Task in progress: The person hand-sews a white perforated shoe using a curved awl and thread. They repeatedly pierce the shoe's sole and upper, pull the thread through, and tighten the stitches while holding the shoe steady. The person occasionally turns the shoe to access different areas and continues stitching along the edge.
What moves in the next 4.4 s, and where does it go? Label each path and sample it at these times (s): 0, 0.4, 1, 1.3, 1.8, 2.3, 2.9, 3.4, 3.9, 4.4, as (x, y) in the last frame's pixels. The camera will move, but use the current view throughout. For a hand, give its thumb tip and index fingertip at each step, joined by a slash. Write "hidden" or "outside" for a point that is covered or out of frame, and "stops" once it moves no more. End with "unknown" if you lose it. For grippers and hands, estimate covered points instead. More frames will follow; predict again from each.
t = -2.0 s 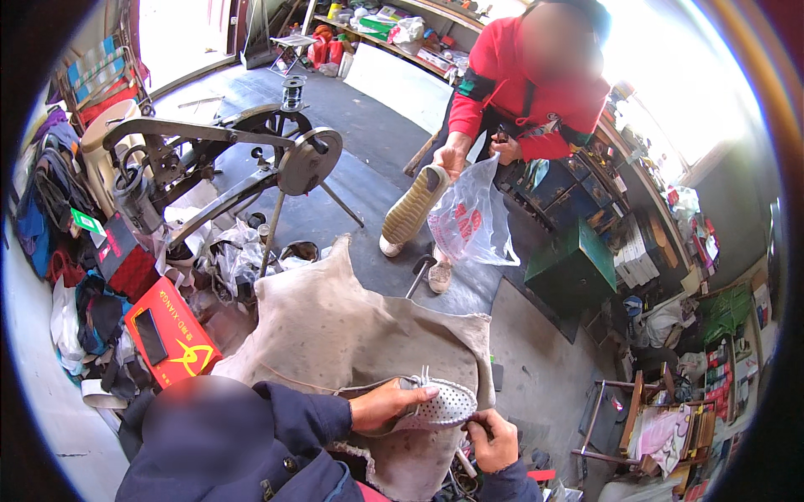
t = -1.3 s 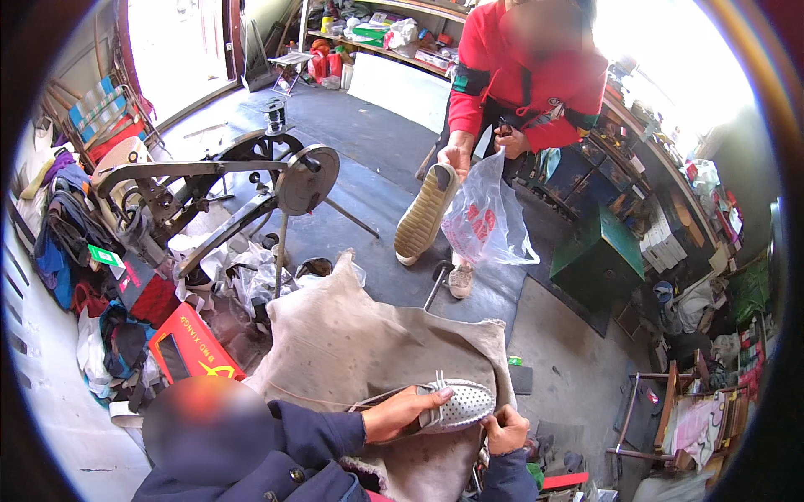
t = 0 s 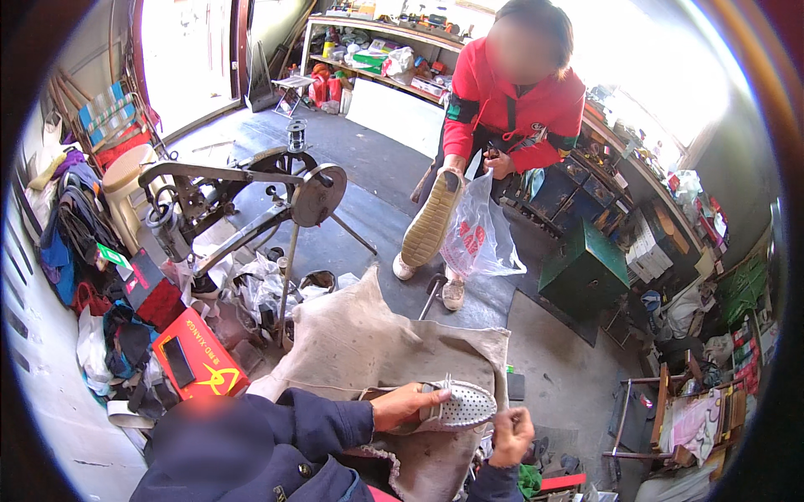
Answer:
white perforated shoe: (440, 408) (430, 398) (455, 380) (453, 374) (471, 359) (473, 343) (472, 345) (459, 344) (470, 350) (508, 360)
metal sewing awl: (492, 416) (491, 410) (489, 400) (486, 391) (494, 376) (491, 371) (491, 371) (488, 358) (499, 361) hidden
thin beige thread: (345, 388) (325, 385) (482, 347) (478, 345) (501, 333) hidden hidden hidden hidden (419, 355)
left hand: (447, 397)/(450, 406) (408, 429)/(423, 406) (449, 362)/(460, 361) (440, 346)/(461, 356) (439, 341)/(474, 349) (459, 312)/(491, 331) (460, 319)/(488, 334) (429, 316)/(467, 331) (442, 338)/(485, 346) (492, 337)/(505, 336)
right hand: (506, 418)/(506, 426) (491, 401)/(489, 412) (475, 401)/(481, 393) (478, 394)/(478, 379) (497, 367)/(501, 353) (503, 347)/(499, 339) (500, 350)/(497, 343) (479, 349)/(485, 338) (492, 353)/(497, 341) (512, 392)/(515, 391)

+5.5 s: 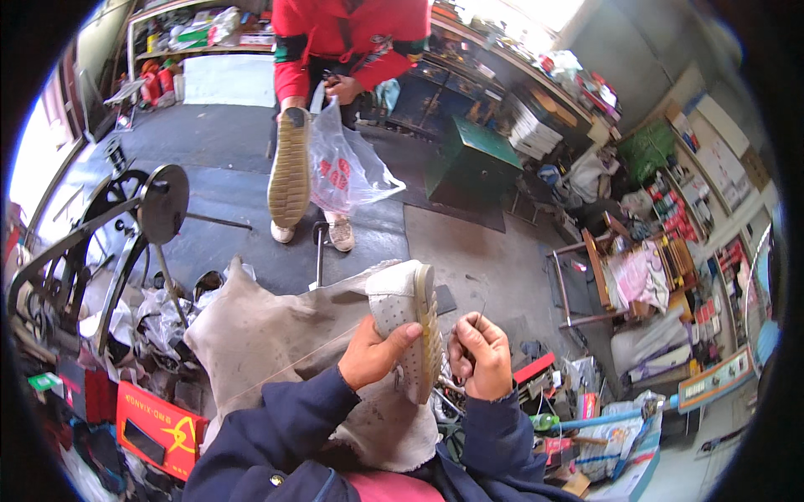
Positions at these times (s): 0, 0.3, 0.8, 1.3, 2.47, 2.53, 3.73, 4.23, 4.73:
white perforated shoe: (408, 326) (405, 324) (416, 323) (434, 321) (420, 316) (418, 315) (388, 311) (402, 336) (382, 326)
metal sewing awl: (472, 334) (458, 319) (453, 333) (464, 332) (442, 324) (441, 323) (433, 330) (434, 347) (413, 360)
thin beige thread: (308, 355) (298, 360) (314, 325) (418, 277) hidden hidden hidden (285, 366) hidden
left hand: (415, 322)/(422, 318) (406, 327)/(415, 309) (396, 327)/(398, 313) (413, 317)/(437, 289) (401, 294)/(423, 269) (396, 295)/(417, 275) (372, 328)/(373, 296) (391, 380)/(408, 368) (333, 381)/(339, 343)
right hand: (462, 323)/(459, 332) (436, 320)/(440, 296) (420, 340)/(434, 320) (428, 336)/(443, 319) (411, 329)/(436, 313) (408, 328)/(434, 313) (401, 347)/(416, 303) (450, 336)/(416, 345) (383, 378)/(406, 350)

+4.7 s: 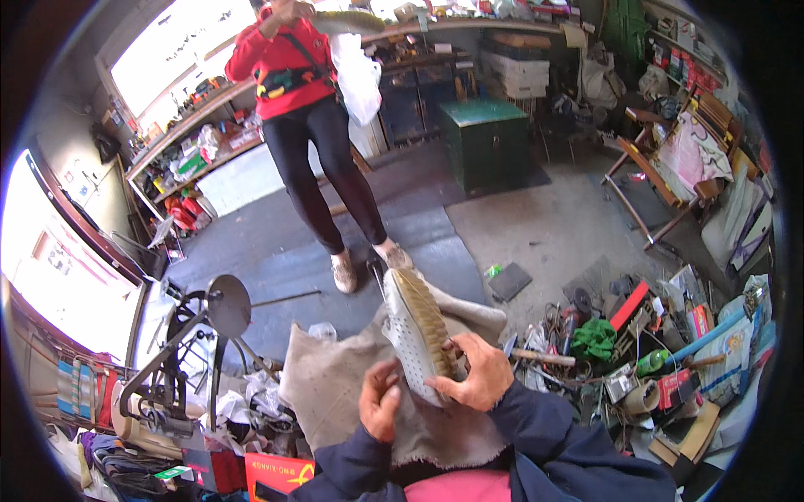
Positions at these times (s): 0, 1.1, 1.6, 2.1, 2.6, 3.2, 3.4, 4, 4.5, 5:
white perforated shoe: (417, 334) (415, 379) (413, 394) (412, 396) (413, 394) (414, 393) (411, 394) (414, 392) (414, 393) (439, 397)
metal sewing awl: (457, 355) (511, 330) (508, 329) (509, 324) (512, 326) (443, 351) (442, 343) (443, 332) (457, 341) (486, 349)
thin beige thread: hidden (419, 296) (447, 329) (452, 331) (455, 328) (408, 318) (406, 321) (417, 371) (425, 343) (348, 388)
left hand: (397, 395)/(393, 361) (406, 347)/(406, 316) (403, 342)/(410, 328) (407, 339)/(405, 334) (406, 336)/(404, 332) (389, 330)/(392, 332) (390, 332)/(394, 334) (394, 329)/(396, 332) (396, 332)/(398, 334) (413, 377)/(408, 360)
right hand: (432, 380)/(450, 347) (502, 323)/(498, 328) (509, 322)/(498, 301) (513, 328)/(506, 306) (515, 321)/(510, 295) (447, 360)/(438, 348) (439, 346)/(435, 337) (419, 334)/(433, 337) (446, 347)/(448, 350) (478, 352)/(486, 359)

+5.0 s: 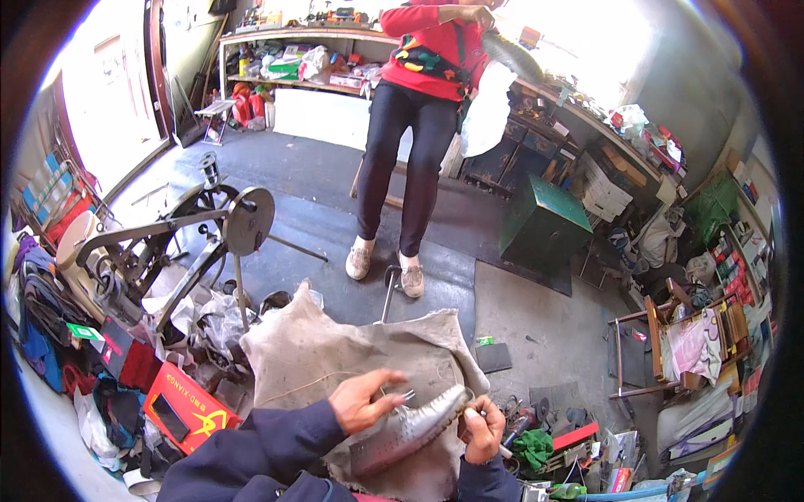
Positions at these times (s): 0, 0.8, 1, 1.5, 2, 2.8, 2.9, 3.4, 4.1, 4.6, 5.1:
white perforated shoe: (412, 430) (421, 451) (419, 452) (420, 452) (404, 443) (405, 439) (408, 439) (407, 430) (406, 420) (405, 425) (399, 427)
metal sewing awl: (477, 412) (500, 432) (500, 432) (498, 429) (476, 421) (460, 419) (460, 419) (452, 419) (438, 417) (439, 414) (447, 410)
thin beige thread: (329, 376) (363, 409) (373, 417) (395, 436) (370, 456) (286, 443) (286, 441) (290, 429) hidden hidden hidden
left hand: (401, 401)/(401, 382) (391, 430)/(408, 397) (403, 439)/(427, 397) (379, 440)/(377, 438) (348, 406)/(347, 426) (249, 434)/(244, 429) (248, 415)/(245, 423) (231, 379)/(236, 400) (194, 405)/(190, 421) (201, 406)/(199, 421) (213, 386)/(203, 360)
right hand: (470, 410)/(472, 419) (488, 432)/(490, 439) (489, 431)/(492, 440) (487, 427)/(489, 437) (446, 417)/(460, 423) (431, 420)/(446, 428) (429, 418)/(444, 427) (424, 412)/(437, 426) (414, 412)/(429, 420) (414, 408)/(431, 419) (439, 411)/(432, 417)

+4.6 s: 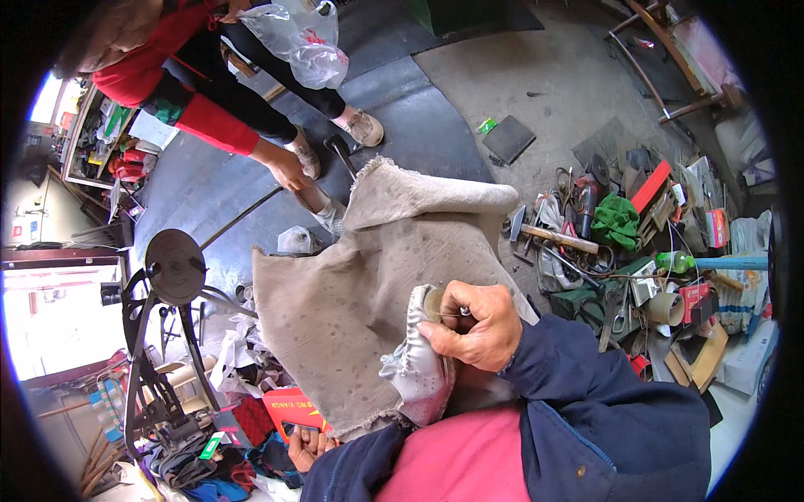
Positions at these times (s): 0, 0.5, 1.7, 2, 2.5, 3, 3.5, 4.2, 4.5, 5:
white perforated shoe: (423, 358) (418, 363) (427, 358) (426, 362) (436, 353) (444, 326) (430, 364) (434, 349) (429, 350) (443, 346)
metal sewing awl: (460, 312) (467, 301) (461, 345) (470, 334) (472, 324) (479, 309) (486, 317) (492, 298) (484, 296) (500, 302)
thin beige thread: hidden hidden (421, 312) (476, 298) (481, 292) (482, 284) (479, 293) hidden hidden hidden
left hand: (293, 425)/(302, 438) (275, 417)/(249, 408) (431, 344)/(391, 310) (441, 346)/(398, 322) (470, 334)/(435, 318) (479, 314)/(451, 293) (400, 378)/(382, 377) (450, 374)/(452, 314) (444, 370)/(448, 316) (463, 376)/(473, 338)
right hand: (422, 329)/(453, 324) (454, 313)/(454, 319) (470, 350)/(439, 328) (487, 340)/(451, 328) (505, 337)/(481, 326) (499, 318)/(473, 303) (506, 331)/(472, 313) (510, 313)/(477, 292) (498, 309)/(469, 289) (521, 318)/(492, 303)

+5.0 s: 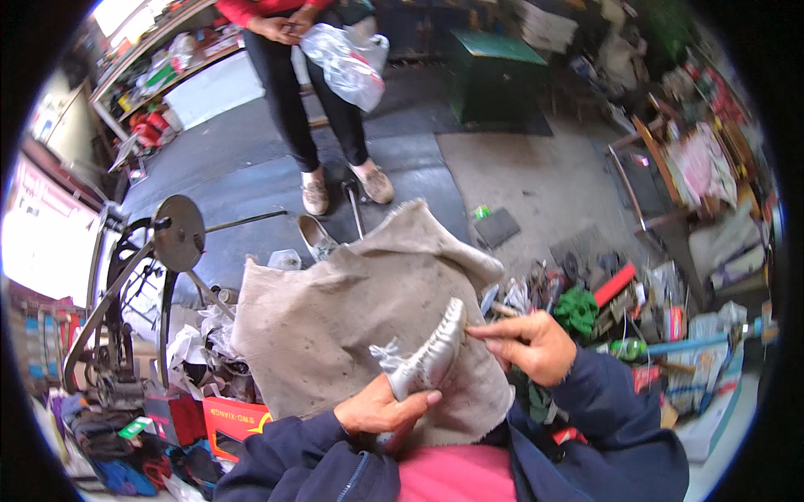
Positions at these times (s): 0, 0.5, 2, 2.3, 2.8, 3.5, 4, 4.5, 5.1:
white perforated shoe: (422, 366) (464, 338) (462, 315) (467, 320) (507, 322) (486, 319) (485, 340) (482, 337) (491, 328)
metal sewing awl: (479, 335) (507, 329) (492, 288) (511, 301) hidden hidden hidden hidden hidden
thin beige thread: hidden hidden hidden hidden (368, 342) (393, 348) (388, 339) (404, 329) (366, 319)
left hand: (435, 396)/(447, 368) (465, 387)/(480, 365) (464, 356)/(461, 365) (456, 367)/(464, 348) (386, 400)/(368, 327) (410, 416)/(394, 328) (377, 366)/(393, 328) (392, 345)/(392, 346) (339, 332)/(354, 328)
right hand: (493, 350)/(471, 335) (515, 321)/(499, 312) (486, 290)/(483, 292) (511, 294)/(506, 294) (529, 274)/(516, 270) (524, 298)/(513, 286) (534, 275)/(525, 264) (528, 263)/(518, 264) (525, 262)/(514, 262)

